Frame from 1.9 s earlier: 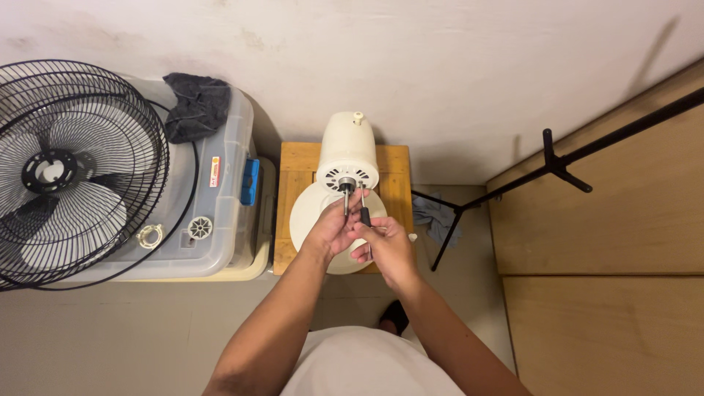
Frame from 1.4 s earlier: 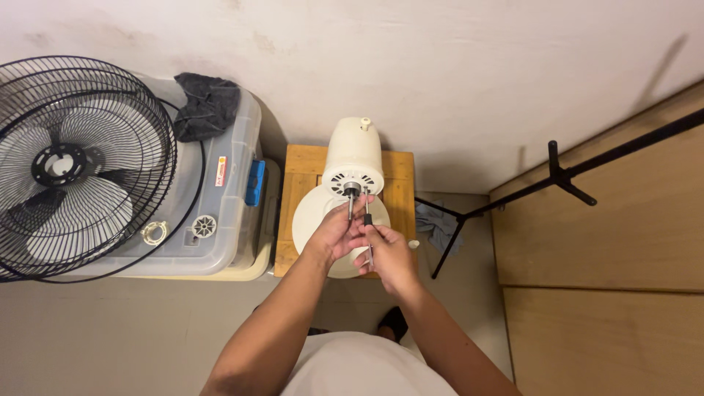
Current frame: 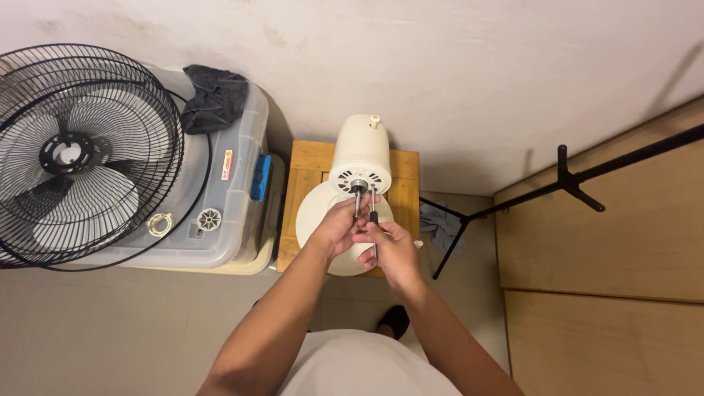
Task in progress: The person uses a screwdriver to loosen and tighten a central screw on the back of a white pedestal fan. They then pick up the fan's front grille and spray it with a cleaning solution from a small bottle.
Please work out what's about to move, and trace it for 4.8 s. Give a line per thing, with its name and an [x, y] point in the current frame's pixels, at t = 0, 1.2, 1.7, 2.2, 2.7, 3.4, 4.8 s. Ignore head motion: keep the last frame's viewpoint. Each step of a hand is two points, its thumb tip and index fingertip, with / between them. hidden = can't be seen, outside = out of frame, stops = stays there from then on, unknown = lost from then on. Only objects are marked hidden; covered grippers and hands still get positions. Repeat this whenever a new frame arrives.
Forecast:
left hand: [366, 197]/[377, 202] [361, 203]/[360, 223] [361, 206]/[359, 229] [363, 210]/[360, 231] [367, 204]/[345, 226] [385, 154]/[365, 121] [382, 154]/[365, 121]

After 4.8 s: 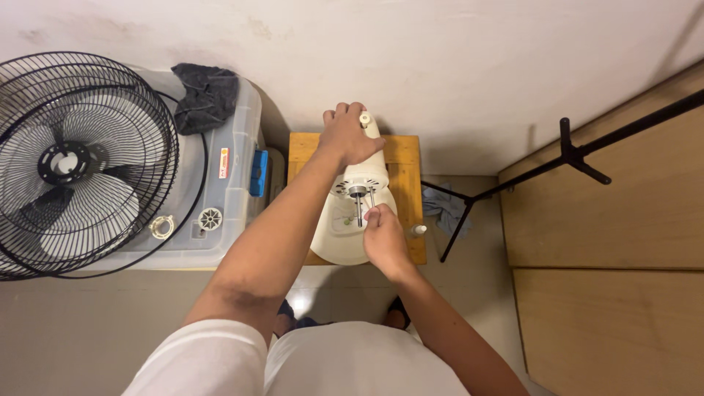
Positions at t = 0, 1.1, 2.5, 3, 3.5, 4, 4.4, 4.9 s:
black-grip metal screwdriver: [374, 218] [375, 218] [354, 242] [360, 246] [361, 247] [339, 255] [354, 252] [361, 253]
small metal screw: hidden hidden hidden hidden hidden [317, 229] [334, 222] [343, 220]
left hand: [381, 144]/[362, 109] [388, 140]/[361, 100] [208, 227]/[203, 231] [216, 228]/[205, 231] [210, 227]/[220, 237] [310, 219]/[312, 229] [329, 220]/[331, 226] [337, 217]/[339, 227]
right hand: [376, 209]/[370, 217] [371, 215]/[365, 220] [350, 245]/[346, 251] [353, 249]/[349, 253] [357, 252]/[349, 252] [335, 262]/[326, 259] [351, 260]/[343, 256] [355, 259]/[350, 254]

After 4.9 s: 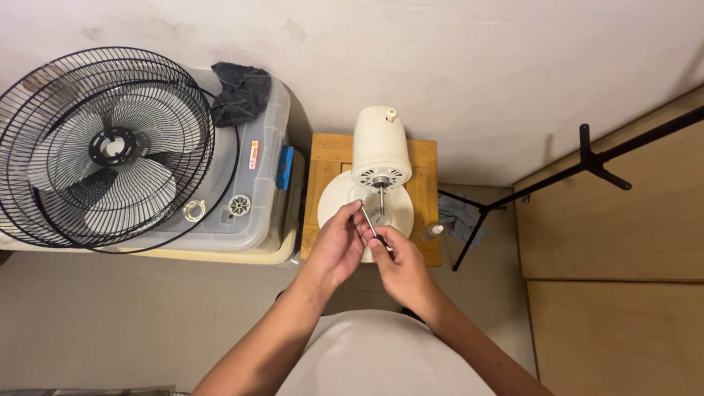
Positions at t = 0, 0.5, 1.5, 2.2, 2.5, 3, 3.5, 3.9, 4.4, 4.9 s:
black-grip metal screwdriver: [377, 236] [382, 234] [391, 206] [391, 203] [390, 203] [386, 208] stops
small metal screw: [362, 205] [367, 203] [383, 177] [383, 175] stops
left hand: [356, 202]/[357, 211] [361, 202]/[363, 212] [381, 177]/[383, 179] [382, 181]/[382, 177] [383, 179]/[382, 180] [386, 183]/[390, 192] stops
right hand: [371, 241]/[366, 237] [376, 241]/[371, 236] [386, 209]/[396, 200] [386, 204]/[394, 195] [386, 202]/[389, 196] [387, 202]/[386, 197] [384, 224]/[386, 232] [389, 221]/[381, 226] [388, 224]/[382, 229] [386, 224]/[382, 233]

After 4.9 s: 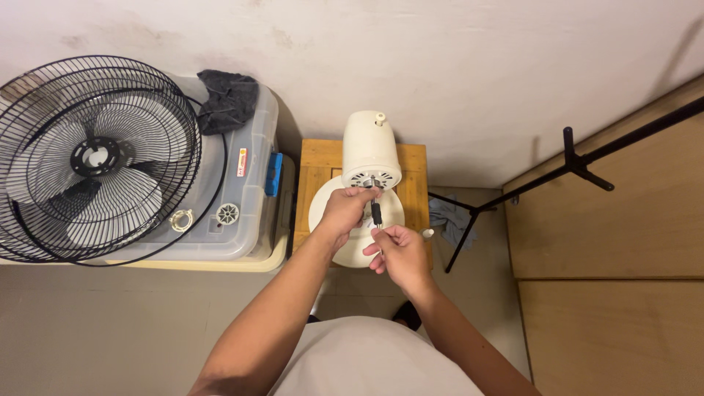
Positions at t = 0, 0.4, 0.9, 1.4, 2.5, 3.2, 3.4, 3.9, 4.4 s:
left hand: [376, 191]/[377, 200] [377, 192]/[379, 201] [379, 192]/[375, 201] [374, 191]/[379, 200] [374, 190]/[374, 203] [375, 191]/[376, 200] [374, 193]/[378, 199] [376, 190]/[380, 199] [370, 175]/[357, 190]
right hand: [376, 231]/[373, 240] [371, 236]/[373, 244] [375, 235]/[371, 238] [371, 236]/[371, 243] [373, 234]/[372, 247] [373, 237]/[370, 246] [377, 236]/[370, 243] [379, 233]/[370, 238] [371, 212]/[375, 223]

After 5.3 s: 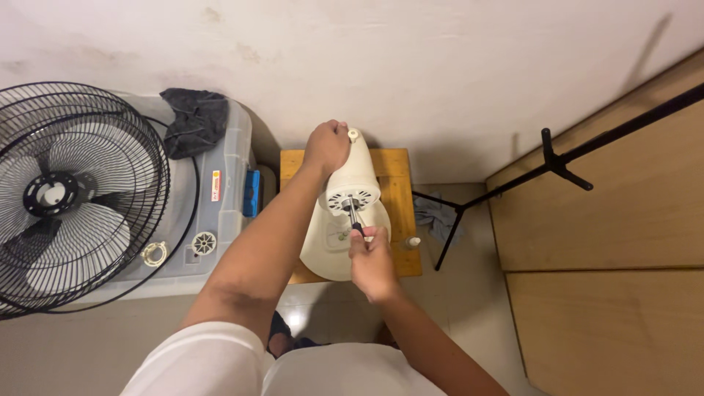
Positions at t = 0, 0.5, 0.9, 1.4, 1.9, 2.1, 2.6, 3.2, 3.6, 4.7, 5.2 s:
left hand: [344, 123]/[343, 132] [344, 123]/[344, 131] [343, 124]/[343, 130] [343, 125]/[342, 130] [342, 126]/[341, 130] [341, 125]/[341, 131] [342, 124]/[341, 130] [338, 127]/[337, 131] [338, 128]/[338, 132] [360, 133]/[341, 128] [360, 134]/[340, 130]

